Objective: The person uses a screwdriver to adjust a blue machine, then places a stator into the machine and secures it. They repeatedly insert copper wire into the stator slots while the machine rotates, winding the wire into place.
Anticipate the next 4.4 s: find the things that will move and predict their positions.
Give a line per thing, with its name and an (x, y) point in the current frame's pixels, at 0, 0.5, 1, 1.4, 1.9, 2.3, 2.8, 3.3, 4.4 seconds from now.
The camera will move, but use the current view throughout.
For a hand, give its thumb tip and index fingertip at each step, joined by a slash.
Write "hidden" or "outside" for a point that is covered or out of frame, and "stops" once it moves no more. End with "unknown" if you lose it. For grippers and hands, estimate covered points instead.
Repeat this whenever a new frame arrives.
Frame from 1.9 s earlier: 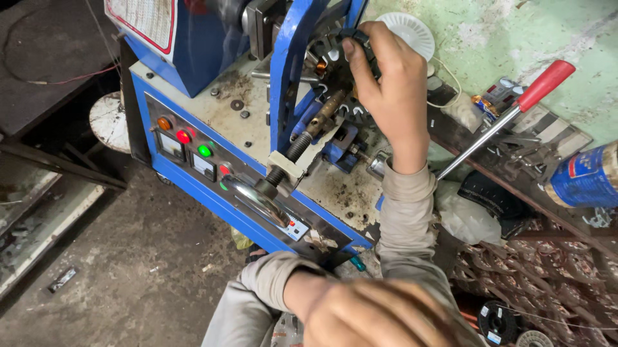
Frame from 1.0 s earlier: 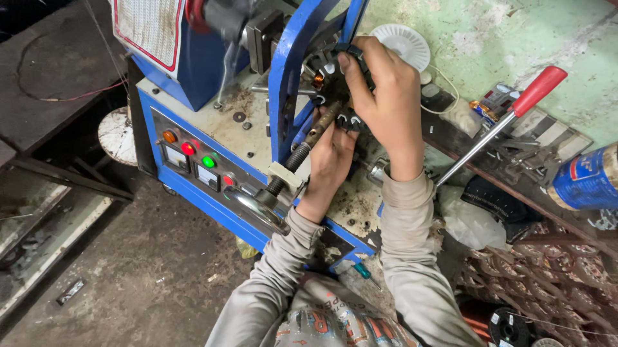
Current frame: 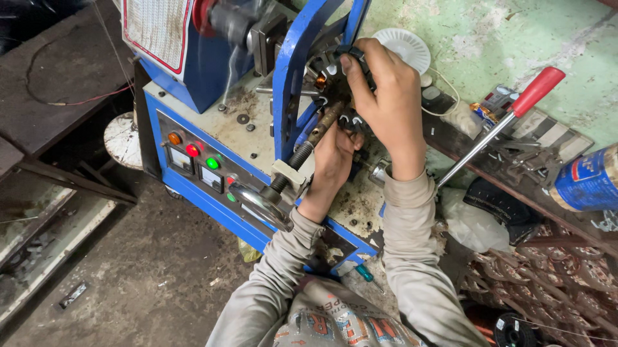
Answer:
left hand: (333, 116)/(339, 110) (329, 114)/(338, 109) (329, 113)/(340, 106) (330, 114)/(338, 108) (330, 112)/(337, 111) (330, 113)/(341, 107) (332, 113)/(343, 101) (327, 115)/(329, 104) (224, 140)/(234, 119)

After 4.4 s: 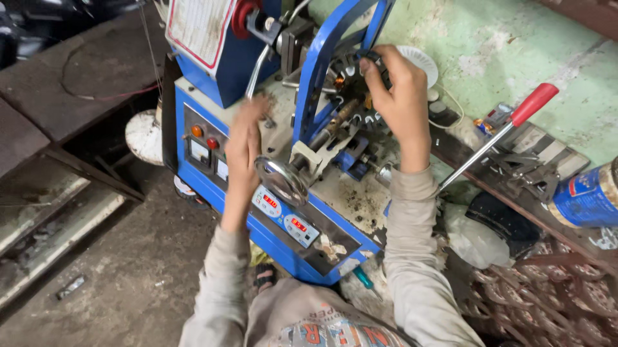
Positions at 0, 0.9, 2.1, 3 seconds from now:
black slotted stator: (357, 89) (369, 75) (378, 100) (369, 100)
red-handled metal lever: (500, 135) (512, 161) (455, 236) (500, 157)
left hand: (252, 127)/(262, 111) (327, 87)/(346, 64) (332, 103)/(346, 101) (331, 109)/(332, 104)
right hand: (366, 61)/(373, 56) outside/(573, 135) (529, 271)/(486, 269) (593, 87)/(567, 118)

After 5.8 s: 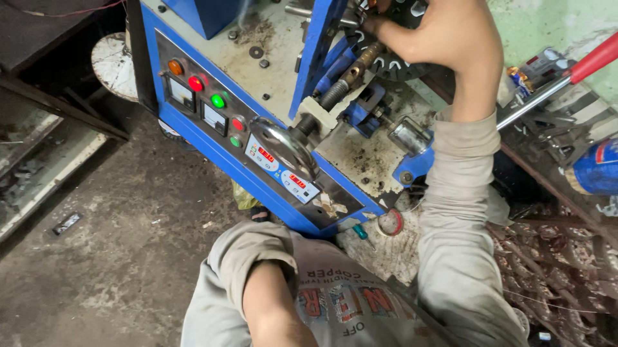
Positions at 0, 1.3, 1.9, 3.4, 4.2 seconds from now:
left hand: (315, 248)/(320, 233) (365, 68)/(356, 48) (366, 68)/(357, 47) (394, 79)/(390, 66) (392, 80)/(386, 68)
right hand: (386, 30)/(387, 11) (394, 22)/(396, 18) (394, 21)/(396, 20) (403, 19)/(392, 7) (402, 19)/(390, 4)

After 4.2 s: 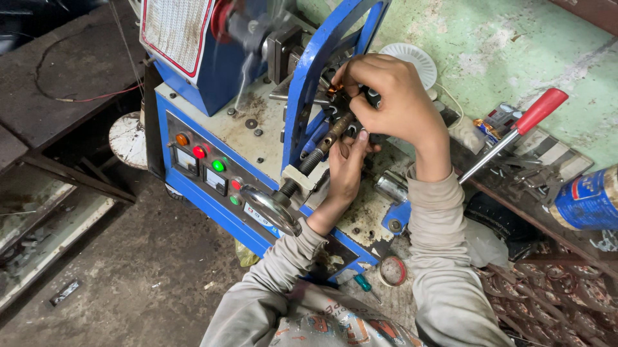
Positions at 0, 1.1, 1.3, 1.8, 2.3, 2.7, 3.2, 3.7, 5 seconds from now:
right hand: (357, 92)/(345, 83) (355, 91)/(356, 90) (357, 92)/(351, 87) (355, 93)/(346, 85) (355, 91)/(348, 85) (356, 92)/(348, 86) (357, 92)/(350, 87) (357, 92)/(348, 85) (360, 93)/(362, 91)

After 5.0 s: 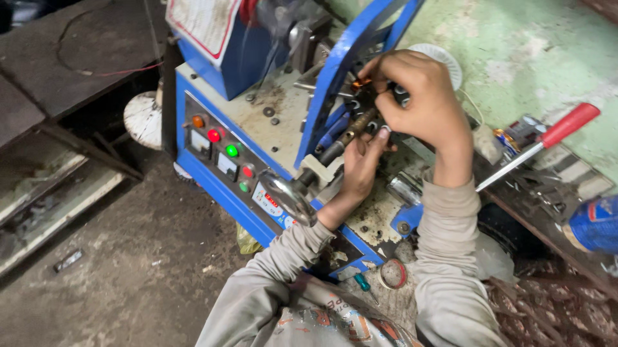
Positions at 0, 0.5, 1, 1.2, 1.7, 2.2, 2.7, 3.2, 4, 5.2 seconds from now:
black slotted stator: (380, 100) (377, 106) (369, 97) stops
left hand: (382, 132)/(386, 124) (375, 128)/(379, 117) (374, 132)/(376, 119) (373, 130)/(375, 117) (373, 130)/(374, 116) (375, 131)/(374, 115) (374, 131)/(373, 116) (374, 131)/(374, 122) (374, 131)/(375, 119) (372, 132)/(372, 115)
right hand: (381, 88)/(384, 86) (361, 85)/(362, 81) (368, 87)/(364, 80) (365, 87)/(369, 87) (365, 88)/(358, 80) (363, 90)/(361, 82) (363, 94)/(355, 78) (362, 93)/(357, 80) (362, 93)/(361, 83) (361, 94)/(363, 85)

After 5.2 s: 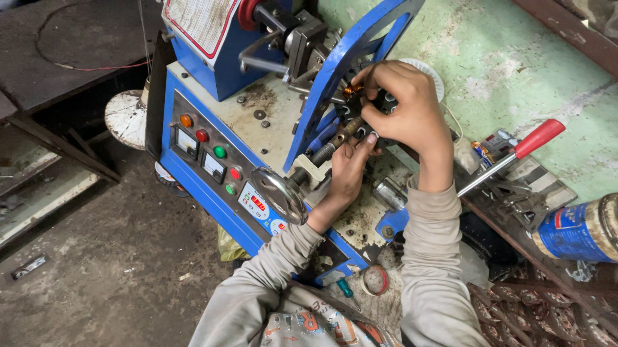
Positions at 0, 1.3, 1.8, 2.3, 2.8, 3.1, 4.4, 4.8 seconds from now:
black slotted stator: (371, 108) (376, 102) (384, 114) (380, 112) (380, 114) (380, 117) hidden (371, 107)
red-handled metal lever: (507, 160) (496, 230) (448, 289) (505, 218) (515, 202) (502, 177) (497, 164) (497, 164)
left hand: (371, 138)/(370, 123) (400, 145)/(347, 103) (402, 159)/(360, 102) (399, 157)/(362, 103) (398, 155)/(363, 105) (399, 156)/(363, 106) (239, 197)/(232, 196) (310, 225)/(307, 215)
right hand: (368, 100)/(371, 92) (574, 247)/(543, 253) outside/(450, 345) outside/(572, 217) outside/(598, 168) (571, 94)/(568, 106) unknown

